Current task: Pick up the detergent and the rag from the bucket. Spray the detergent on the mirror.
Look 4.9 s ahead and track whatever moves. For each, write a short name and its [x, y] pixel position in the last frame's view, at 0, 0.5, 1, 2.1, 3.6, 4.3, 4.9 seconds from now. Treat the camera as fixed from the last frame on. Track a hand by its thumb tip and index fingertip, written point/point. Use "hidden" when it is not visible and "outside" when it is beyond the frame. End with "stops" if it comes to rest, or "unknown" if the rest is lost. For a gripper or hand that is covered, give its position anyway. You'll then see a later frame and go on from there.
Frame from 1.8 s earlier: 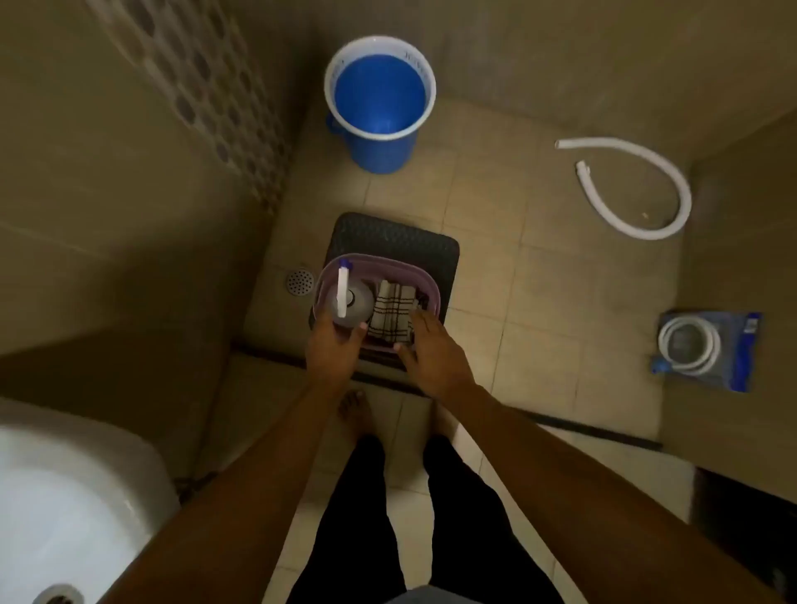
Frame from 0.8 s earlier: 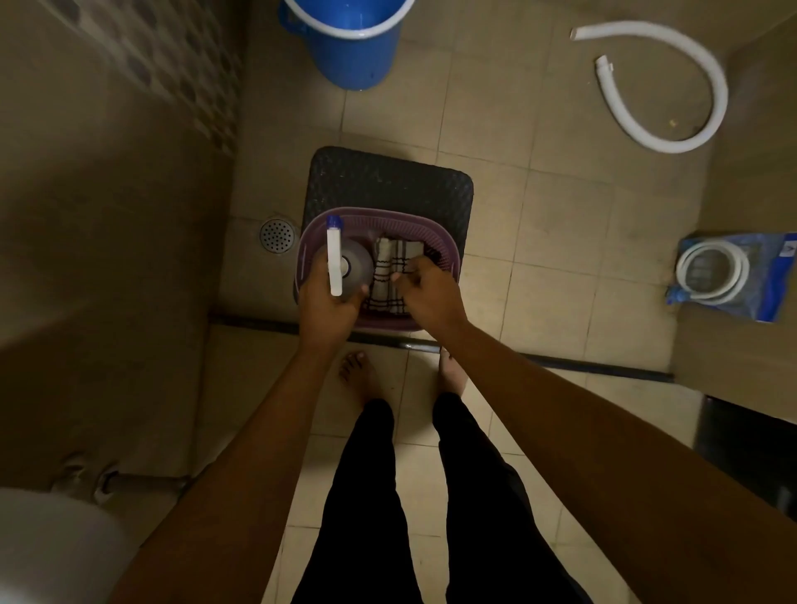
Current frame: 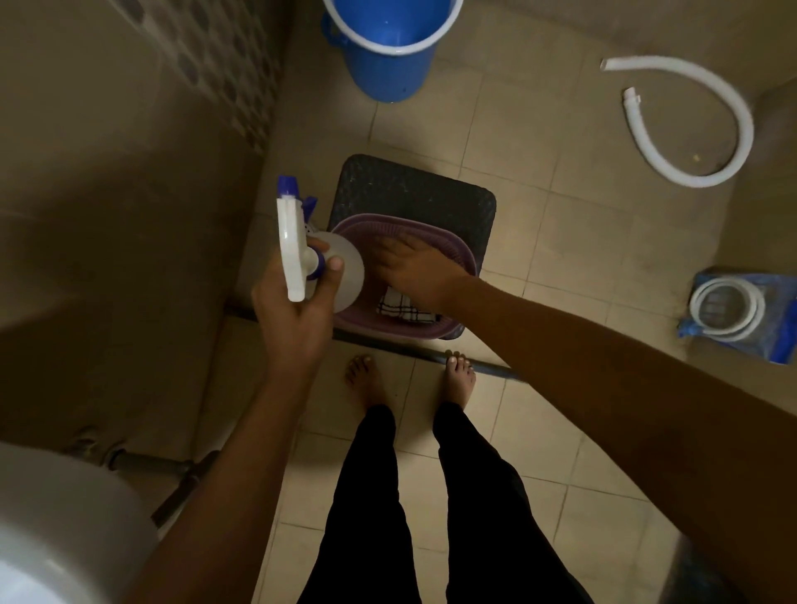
translucent spray bottle with white and blue trigger: [319, 264] [310, 281] [304, 282] hidden hidden hidden hidden
beige plaid rag: [406, 299] [415, 282] [416, 272] [188, 214] hidden hidden hidden
left hand: [334, 259]/[318, 240] [324, 277]/[304, 258] [327, 255]/[300, 251] unknown
right hand: [403, 288]/[370, 262] [402, 298]/[394, 293] [416, 259]/[422, 249] unknown

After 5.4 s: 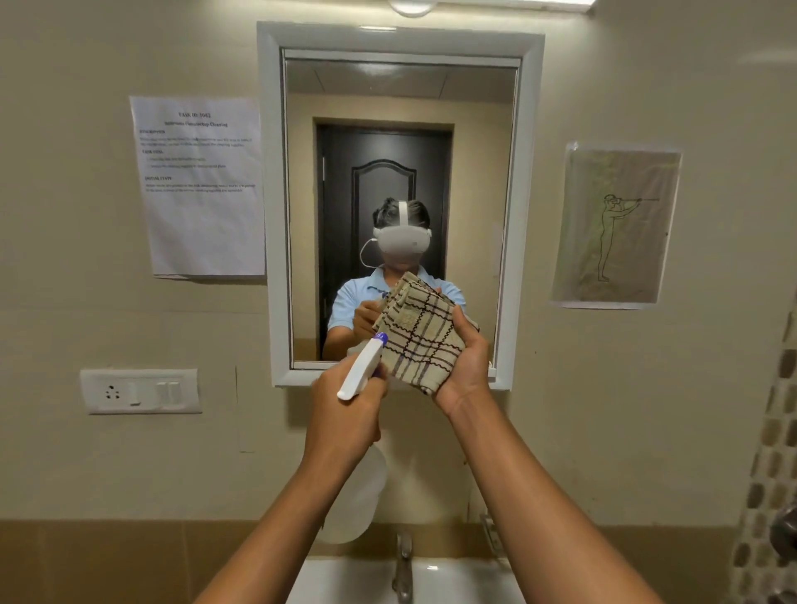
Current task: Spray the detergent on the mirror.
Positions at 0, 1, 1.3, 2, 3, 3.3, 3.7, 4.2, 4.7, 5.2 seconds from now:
translucent spray bottle with white and blue trigger: [354, 461] [308, 256] [326, 243] [469, 211] [311, 343] [411, 339] [482, 376] [324, 424] [349, 491] [493, 515]
beige plaid rag: [422, 336] [461, 256] [488, 248] [558, 250] [460, 268] [523, 271] [567, 289] [491, 311] [509, 336] [592, 368]
left hand: [378, 370]/[391, 365] [304, 149]/[310, 158] [325, 138]/[324, 142] [503, 156]/[513, 158] [319, 249]/[327, 257] [423, 239]/[424, 241] [483, 285]/[497, 287] [323, 334]/[333, 345] [353, 388]/[359, 404] [492, 417]/[491, 432]
right hand: [450, 309]/[424, 306] [496, 223]/[466, 219] [523, 214]/[492, 211] [602, 216]/[568, 212] [499, 236]/[465, 233] [561, 242]/[525, 236] [608, 257]/[567, 256] [524, 282]/[489, 279] [543, 306]/[508, 300] [632, 336]/[592, 327]

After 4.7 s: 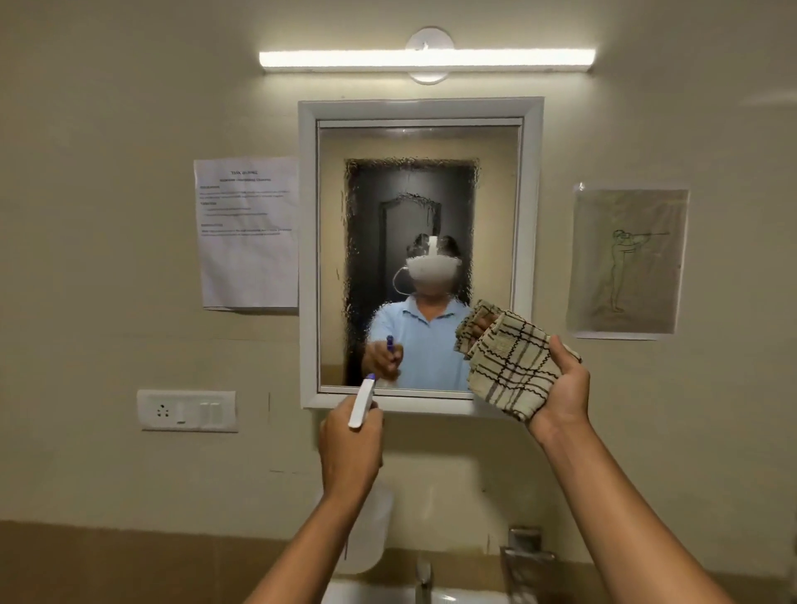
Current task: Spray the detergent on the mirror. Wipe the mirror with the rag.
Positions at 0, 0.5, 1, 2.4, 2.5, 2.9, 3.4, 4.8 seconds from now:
translucent spray bottle with white and blue trigger: [366, 504] [490, 535] [385, 545] outside outside outside outside outside
beige plaid rag: [516, 365] [597, 396] [539, 421] outside outside outside outside outside
left hand: [372, 410]/[376, 425] [500, 441]/[499, 455] [394, 454]/[401, 468] outside outside outside outside outside
right hand: [546, 337]/[515, 331] [634, 367]/[596, 357] [569, 393]/[537, 387] outside outside outside outside outside

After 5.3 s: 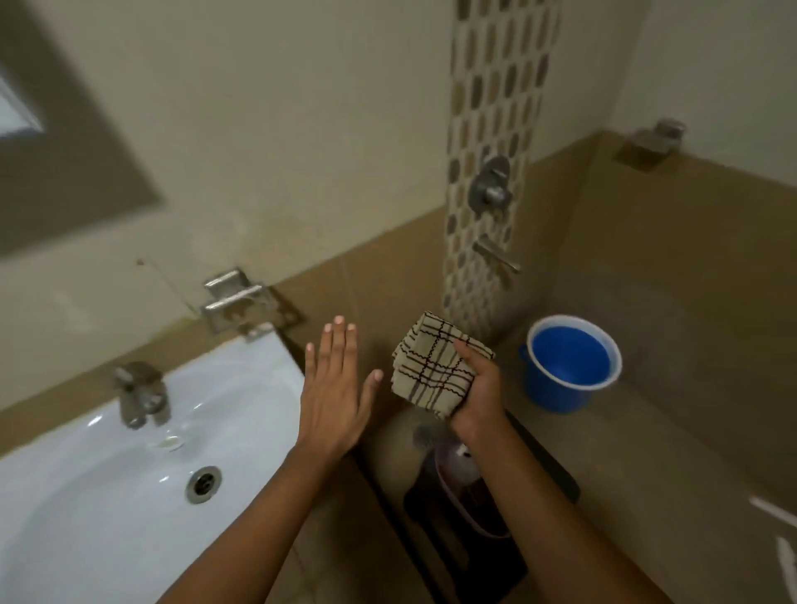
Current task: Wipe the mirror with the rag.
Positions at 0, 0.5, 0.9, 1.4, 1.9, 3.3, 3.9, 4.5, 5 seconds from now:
beige plaid rag: [436, 365] [196, 363] outside outside hidden hidden hidden hidden hidden
left hand: [374, 367]/[348, 326] [41, 398]/outside outside unknown
right hand: [453, 345]/[433, 336] [211, 334]/[173, 327] outside unknown

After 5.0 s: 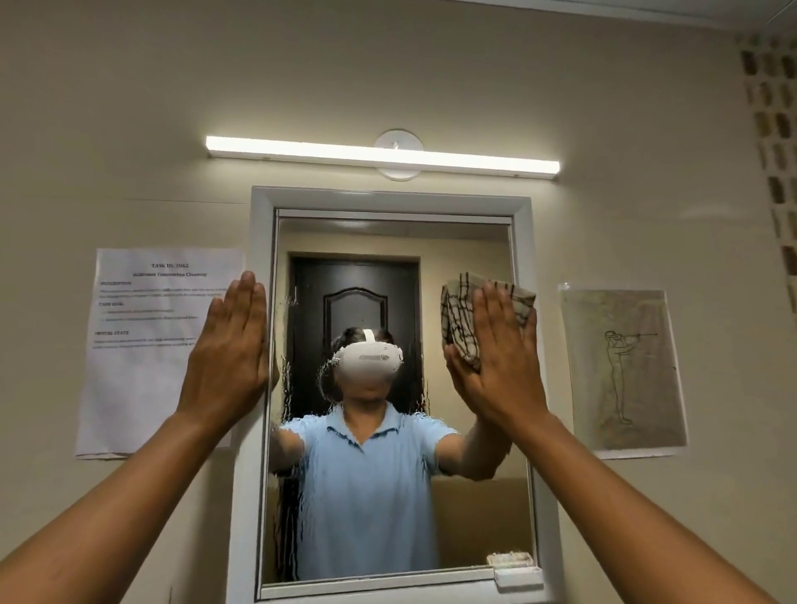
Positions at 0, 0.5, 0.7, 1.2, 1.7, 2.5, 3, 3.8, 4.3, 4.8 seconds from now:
beige plaid rag: [483, 319] [436, 272] [365, 247] [293, 292] [306, 373] [493, 372] [441, 353] [297, 373] [307, 450] [460, 392]
left hand: [263, 339]/[258, 283] [258, 349]/[256, 289] [259, 345]/[257, 289] [256, 359]/[250, 307] [248, 389]/[247, 331] [241, 402]/[250, 336] [240, 411]/[251, 343] [246, 410]/[241, 358] [243, 465]/[248, 403] [243, 473]/[245, 405]
right hand: [452, 344]/[482, 291] [394, 292]/[435, 243] [326, 273]/[358, 219] [253, 321]/[282, 263] [284, 415]/[296, 350] [460, 398]/[491, 345] [404, 372]/[438, 327] [245, 404]/[284, 346] [276, 494]/[291, 426] [426, 419]/[445, 364]

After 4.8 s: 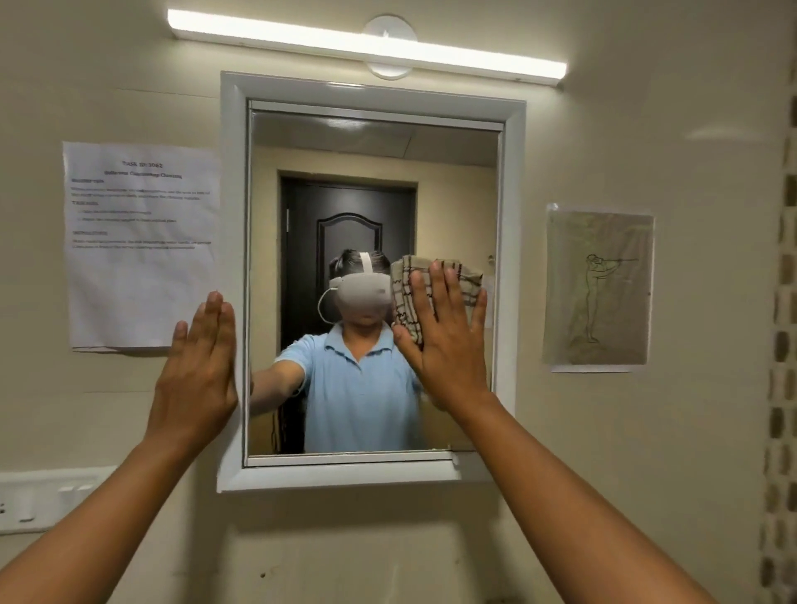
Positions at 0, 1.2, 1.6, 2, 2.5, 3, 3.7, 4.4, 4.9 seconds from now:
beige plaid rag: [435, 301] [279, 364] [341, 387] [458, 378] [417, 400] [283, 400] [397, 411] [470, 393] [380, 420]
left hand: [227, 364]/[225, 304] [225, 391]/[229, 336] [222, 395]/[225, 339] [222, 412]/[225, 351] [231, 415]/[228, 360] [220, 421]/[228, 362] [219, 424]/[229, 363] [224, 425]/[226, 363] [311, 486]/[310, 441]
right hand: [400, 325]/[422, 275] [232, 394]/[265, 340] [314, 421]/[328, 365] [422, 400]/[451, 352] [375, 422]/[408, 376] [231, 430]/[267, 377] [363, 443]/[387, 389] [450, 418]/[476, 372] [368, 452]/[414, 404]

